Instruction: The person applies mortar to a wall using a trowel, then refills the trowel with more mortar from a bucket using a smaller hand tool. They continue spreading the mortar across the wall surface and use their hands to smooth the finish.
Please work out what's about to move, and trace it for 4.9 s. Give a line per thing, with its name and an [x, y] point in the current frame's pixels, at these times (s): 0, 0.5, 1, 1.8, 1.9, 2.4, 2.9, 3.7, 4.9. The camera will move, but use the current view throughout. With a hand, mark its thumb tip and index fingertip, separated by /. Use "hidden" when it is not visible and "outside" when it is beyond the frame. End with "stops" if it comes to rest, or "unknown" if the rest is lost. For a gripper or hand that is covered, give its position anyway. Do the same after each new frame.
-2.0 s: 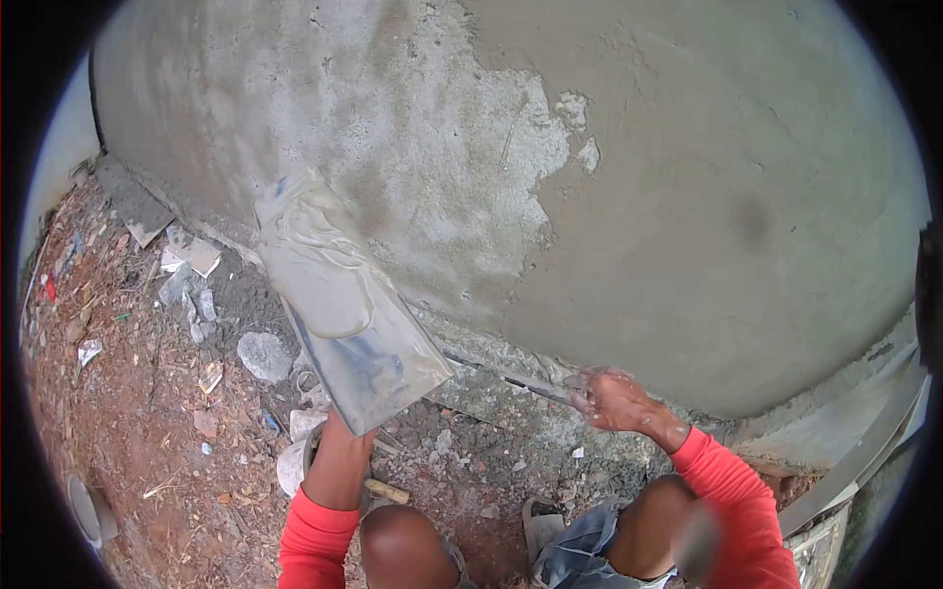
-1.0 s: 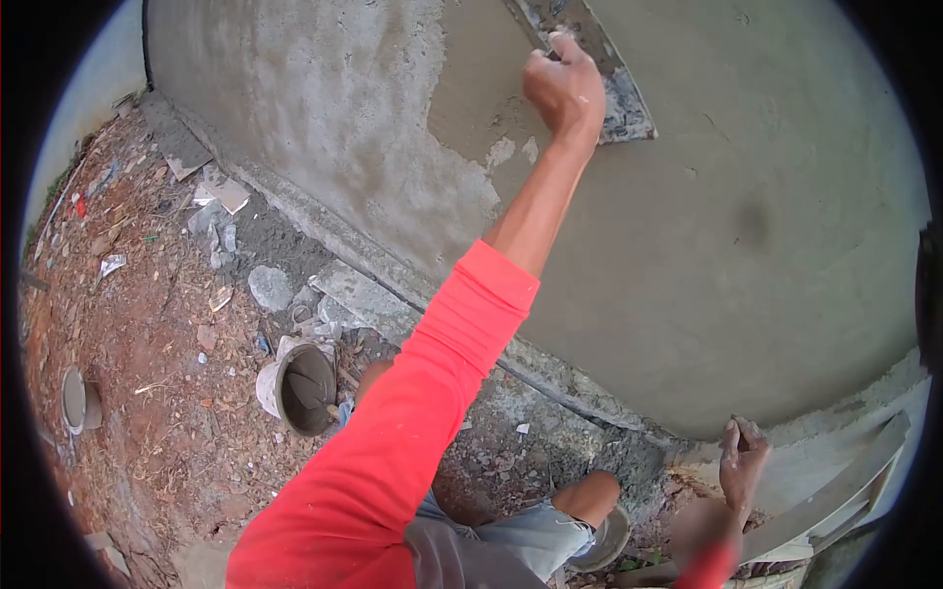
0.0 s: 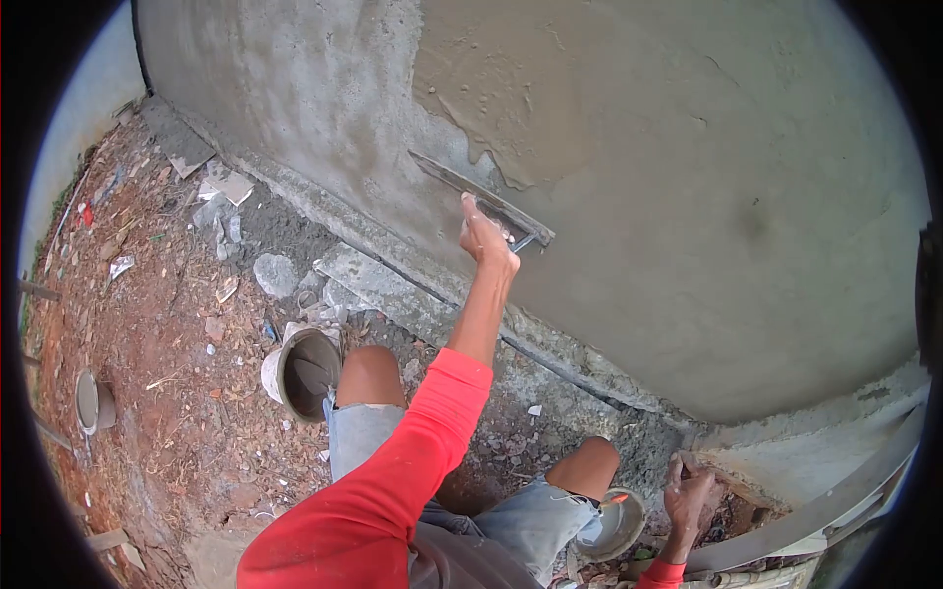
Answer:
rectangular steel plastering trowel: [483, 200] [580, 20] [503, 55] outside outside [612, 31] [542, 8] [424, 182] [446, 135]
left hand: [465, 196]/[487, 202] outside/[533, 24] [493, 58]/[487, 95] outside outside/[489, 0] [575, 20]/[541, 41] [538, 27]/[517, 50] [414, 177]/[424, 192] [435, 125]/[445, 146]
right hand: [677, 459]/[673, 465] [675, 451]/[663, 463] [680, 459]/[672, 471] [697, 462]/[689, 468] [687, 448]/[679, 456] [679, 438]/[672, 446] [700, 460]/[698, 462] [678, 510]/[677, 520] [820, 183]/[853, 163]

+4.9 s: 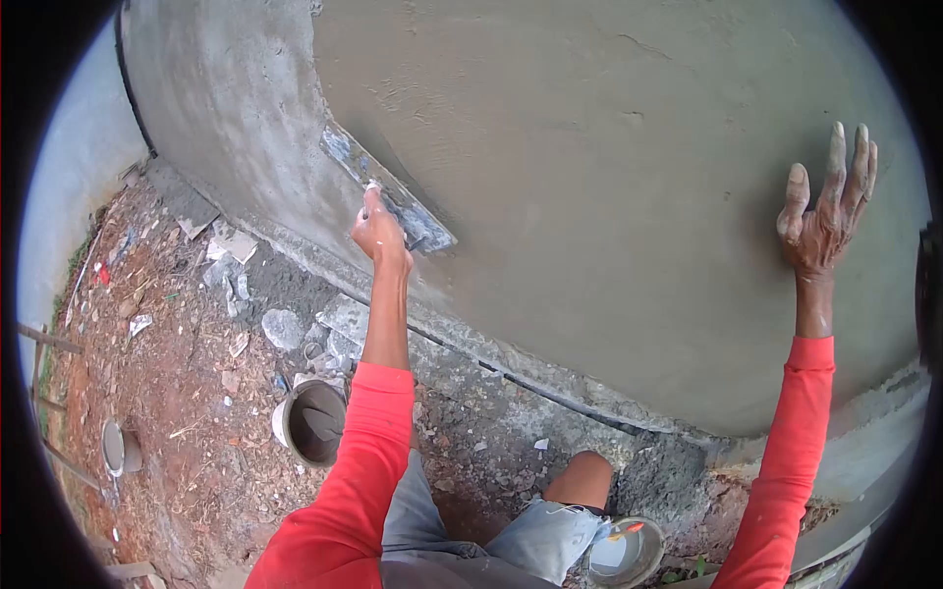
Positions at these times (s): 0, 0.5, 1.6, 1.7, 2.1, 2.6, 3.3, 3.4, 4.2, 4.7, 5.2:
rectangular steel plastering trowel: [389, 190] [459, 76] [409, 80] [375, 149] outside outside [491, 91] [621, 195] [570, 260] [540, 237] [456, 207]
left hand: [376, 182]/[391, 201] [444, 80]/[446, 118] [400, 84]/[406, 123] [350, 145]/[370, 158] outside outside/[465, 42] [479, 62]/[463, 95] [557, 171]/[534, 193] [534, 267]/[532, 287] [506, 248]/[500, 272] [440, 204]/[451, 214]
right hand: [800, 155]/[834, 115] [807, 162]/[835, 115] [811, 167]/[835, 117] [811, 167]/[836, 118] [813, 171]/[839, 121] [813, 170]/[837, 121] [805, 167]/[826, 140] [804, 170]/[820, 142] [793, 162]/[820, 125] [774, 176]/[801, 126] [805, 164]/[816, 126]

